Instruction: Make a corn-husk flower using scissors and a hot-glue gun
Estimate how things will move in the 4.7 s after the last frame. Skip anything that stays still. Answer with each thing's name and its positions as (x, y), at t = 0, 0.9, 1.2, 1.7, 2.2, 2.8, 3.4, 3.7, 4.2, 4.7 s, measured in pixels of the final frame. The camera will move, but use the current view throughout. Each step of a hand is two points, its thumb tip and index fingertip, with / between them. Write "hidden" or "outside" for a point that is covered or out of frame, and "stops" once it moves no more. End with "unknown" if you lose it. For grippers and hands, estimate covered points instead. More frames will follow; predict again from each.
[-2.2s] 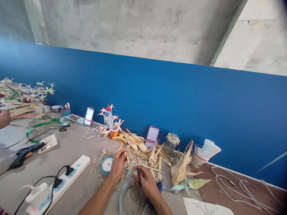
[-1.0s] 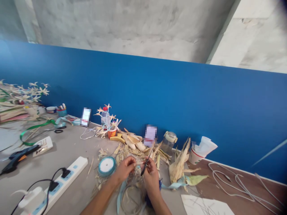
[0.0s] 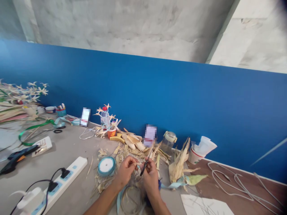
black-handled scissors: (145, 164) (145, 164) (146, 164) (145, 164) (145, 164) (136, 170) stops
small corn-husk petal piece: (137, 163) (137, 162) (138, 163) (140, 165) (136, 161) (130, 157) (129, 157) (131, 158) (130, 159) (129, 155)
left hand: (137, 162)/(136, 165) (135, 165)/(136, 166) (137, 164)/(136, 166) (140, 166)/(138, 166) (136, 163)/(134, 163) (129, 155)/(127, 157) (129, 155)/(128, 157) (131, 156)/(129, 158) (131, 156)/(129, 158) (130, 154)/(127, 152)
right hand: (142, 164)/(145, 157) (141, 165)/(144, 158) (142, 165)/(145, 158) (144, 168)/(146, 158) (142, 166)/(145, 158) (132, 176)/(132, 167) (131, 177)/(130, 170) (131, 175)/(130, 170) stops

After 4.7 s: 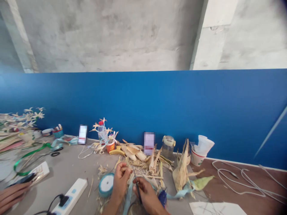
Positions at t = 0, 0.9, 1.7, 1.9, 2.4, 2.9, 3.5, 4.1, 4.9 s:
black-handled scissors: (137, 185) (134, 186) (140, 191) (140, 192) (140, 191) (140, 191) (140, 190) stops
small corn-husk petal piece: (130, 168) (125, 163) (125, 165) stops
left hand: (131, 167)/(127, 166) (126, 164)/(126, 161) stops
right hand: (133, 188)/(132, 184) (134, 194)/(131, 191) (140, 198)/(138, 201) (140, 198)/(137, 201) (140, 197)/(137, 199) (141, 196)/(137, 198) (141, 199)/(137, 199) (140, 197)/(136, 197) (139, 195)/(136, 196)

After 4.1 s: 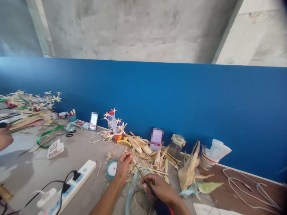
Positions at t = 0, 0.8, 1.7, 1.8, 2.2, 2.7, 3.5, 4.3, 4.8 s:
black-handled scissors: (145, 180) (145, 179) (145, 181) (144, 181) (150, 170) (147, 175) (150, 170) (150, 166) (151, 174)
small corn-husk petal piece: (133, 156) (132, 156) (132, 158) (131, 157) (131, 155) (134, 157) (143, 161) (144, 165) (137, 160)
left hand: (133, 155)/(133, 154) (132, 155)/(132, 155) (132, 155)/(132, 157) (132, 155)/(131, 157) (132, 155)/(130, 155) (134, 156)/(132, 156) (143, 165)/(142, 161) (146, 166)/(144, 170) (137, 158)/(135, 160)
right hand: (144, 186)/(141, 186) (144, 185)/(141, 185) (145, 186)/(141, 188) (145, 188)/(141, 188) (146, 174)/(144, 173) (145, 179)/(141, 177) (145, 167)/(147, 163) (150, 175)/(148, 163) (148, 177)/(147, 173)

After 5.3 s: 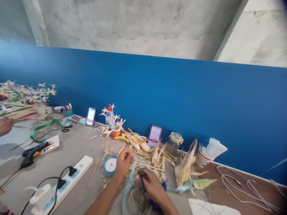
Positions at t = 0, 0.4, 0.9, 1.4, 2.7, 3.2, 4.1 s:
black-handled scissors: (141, 174) (140, 174) (140, 174) (139, 174) (139, 172) (139, 171) (147, 177)
right hand: (138, 177)/(137, 177) (137, 176)/(136, 177) (137, 177)/(136, 179) (136, 178)/(136, 179) (137, 177)/(136, 176) (138, 177)/(136, 176) (145, 181)/(146, 186)

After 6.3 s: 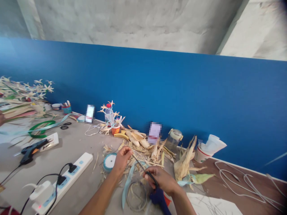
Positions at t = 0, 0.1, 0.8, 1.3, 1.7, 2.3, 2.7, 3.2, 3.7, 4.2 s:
black-handled scissors: (145, 171) (145, 171) (145, 171) (145, 172) (148, 167) (147, 164) (142, 166) stops
small corn-husk petal piece: (132, 152) (132, 152) (132, 152) (132, 153) (131, 151) (131, 151) (136, 154) (138, 156) (141, 157) (154, 154)
left hand: (133, 150)/(132, 153) (133, 150)/(132, 153) (133, 151)/(132, 153) (133, 151)/(132, 153) (130, 149)/(129, 151) (132, 150)/(131, 151) (137, 153)/(135, 154) (138, 156)/(137, 155) (140, 157)/(138, 159) (141, 181)/(143, 184)
right hand: (144, 176)/(143, 179) (144, 176)/(143, 180) (144, 177)/(144, 179) (144, 178)/(145, 181) (147, 172)/(145, 173) (145, 168)/(147, 157) (146, 168)/(144, 162) (139, 161)/(134, 158) (145, 158)/(141, 158) (154, 156)/(151, 156)

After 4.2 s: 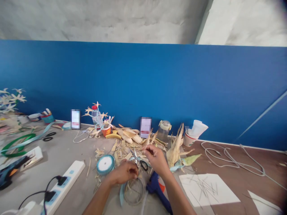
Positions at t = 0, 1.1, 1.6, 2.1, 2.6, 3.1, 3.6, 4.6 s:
small corn-husk petal piece: (145, 149) (141, 152) (141, 152) (140, 152) (142, 153) (138, 153) (139, 153) (141, 152)
thin corn-husk strip: hidden hidden hidden (138, 177) (135, 157) (134, 155) (134, 158) (136, 157)
left hand: (136, 177)/(138, 179) (138, 194)/(138, 191) (135, 197)/(136, 193) (135, 184)/(137, 188) (134, 158)/(134, 157) (135, 157)/(133, 159) (134, 157)/(132, 157) (136, 158)/(135, 159)
right hand: (145, 151)/(143, 152) (143, 154)/(140, 155) (142, 155)/(139, 156) (143, 154)/(140, 155) (141, 153)/(141, 155) (138, 156)/(134, 154) unknown

